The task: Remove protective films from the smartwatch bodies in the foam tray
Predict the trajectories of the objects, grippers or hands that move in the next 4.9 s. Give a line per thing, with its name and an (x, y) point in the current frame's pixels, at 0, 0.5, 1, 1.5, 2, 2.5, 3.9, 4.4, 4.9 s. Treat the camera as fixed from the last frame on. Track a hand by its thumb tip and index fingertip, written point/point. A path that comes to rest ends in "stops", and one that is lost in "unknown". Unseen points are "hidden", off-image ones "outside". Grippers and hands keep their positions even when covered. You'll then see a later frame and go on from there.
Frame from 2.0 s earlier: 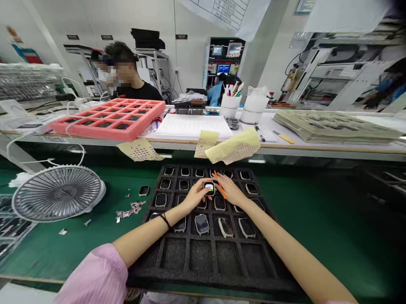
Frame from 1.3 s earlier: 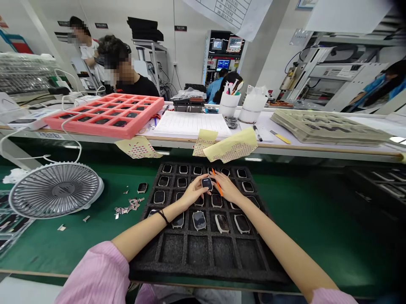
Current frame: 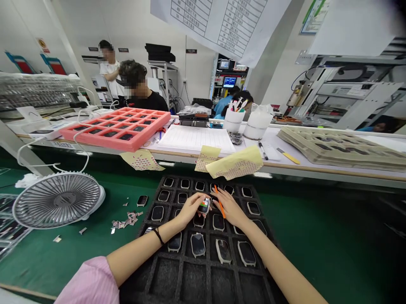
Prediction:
orange plastic pry stick: (220, 204) (221, 204) (221, 204) (221, 204) (221, 204) (221, 204) (230, 203) (232, 205) (236, 203)
left hand: (208, 195)/(209, 199) (209, 197)/(211, 196) (211, 203)/(206, 189) (210, 197)/(208, 198) (211, 200)/(207, 194) (207, 196)/(208, 192) (208, 201)/(205, 194) (210, 204)/(206, 192) (213, 209)/(209, 191)

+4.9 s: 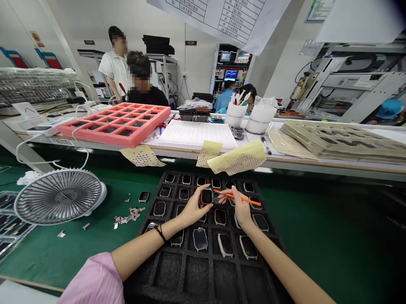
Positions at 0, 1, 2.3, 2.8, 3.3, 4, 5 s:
orange plastic pry stick: (238, 198) (241, 207) (201, 233) (196, 232) (187, 244) (188, 240) (193, 248)
left hand: (214, 205)/(210, 186) (146, 273)/(164, 255) unknown
right hand: (232, 187)/(221, 194) (231, 197)/(221, 195) (194, 232)/(189, 228) (188, 231)/(181, 227) (186, 247)/(176, 243) (189, 242)/(178, 236) (200, 244)/(187, 240)

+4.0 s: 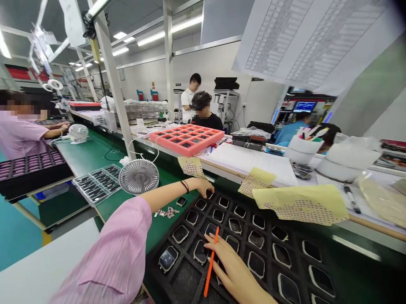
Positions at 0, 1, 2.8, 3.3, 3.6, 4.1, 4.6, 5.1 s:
orange plastic pry stick: (212, 260) (214, 274) (218, 274) (220, 267) (204, 263) stops
stack of silver smartwatch bodies: hidden hidden hidden (270, 221) (246, 213) (188, 222) (189, 202) (191, 201)
left hand: (206, 199)/(215, 195) (227, 205)/(234, 203) unknown
right hand: (213, 262)/(203, 249) (224, 273)/(212, 258) (227, 268)/(217, 260) (227, 258)/(217, 250) (250, 257)/(244, 242) (181, 224)/(184, 208) (190, 193)/(186, 195) (193, 193)/(186, 193)

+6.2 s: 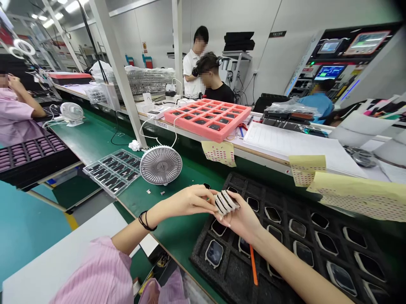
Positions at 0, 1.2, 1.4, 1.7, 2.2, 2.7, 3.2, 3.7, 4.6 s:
stack of silver smartwatch bodies: (226, 203) (228, 196) (228, 196) (228, 197) (228, 195) (229, 193) (228, 199) (229, 202) (236, 192)
left hand: (212, 213)/(217, 213) (197, 201)/(197, 200) (197, 201)/(198, 199) (197, 199)/(197, 200) (207, 186)/(214, 184) (217, 192)/(220, 188) (217, 199)/(221, 198) (215, 203)/(222, 205) (208, 194)/(204, 193)
right hand: (224, 191)/(214, 194) (230, 185)/(218, 181) (230, 186)/(218, 181) (230, 187)/(219, 180) (230, 184)/(220, 181) (231, 185)/(220, 184) (229, 187)/(216, 186) (227, 190)/(216, 191) (236, 181)/(226, 178)

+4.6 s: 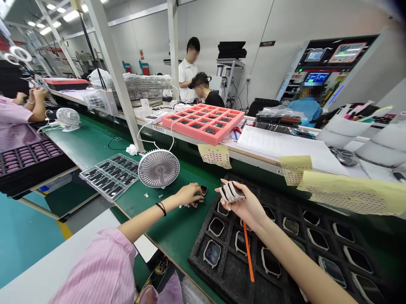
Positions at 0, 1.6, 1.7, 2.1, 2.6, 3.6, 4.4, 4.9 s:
left hand: (205, 195)/(202, 195) (231, 189)/(234, 183) (231, 194)/(233, 181) (209, 187)/(213, 184) (198, 197)/(198, 198) (224, 189)/(223, 194) (225, 188)/(227, 188) (228, 212)/(230, 185)

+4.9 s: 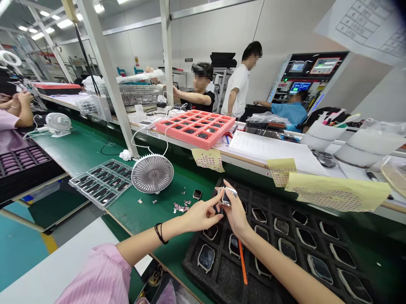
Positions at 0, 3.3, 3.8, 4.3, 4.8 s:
stack of silver smartwatch bodies: (228, 198) hidden hidden hidden (255, 197)
silver smartwatch body: hidden (231, 199) (231, 199) (227, 191) (228, 179)
left hand: (221, 216)/(223, 189) (233, 194)/(238, 189) (233, 193)/(237, 189) (231, 186)/(233, 181) (229, 183)/(235, 178)

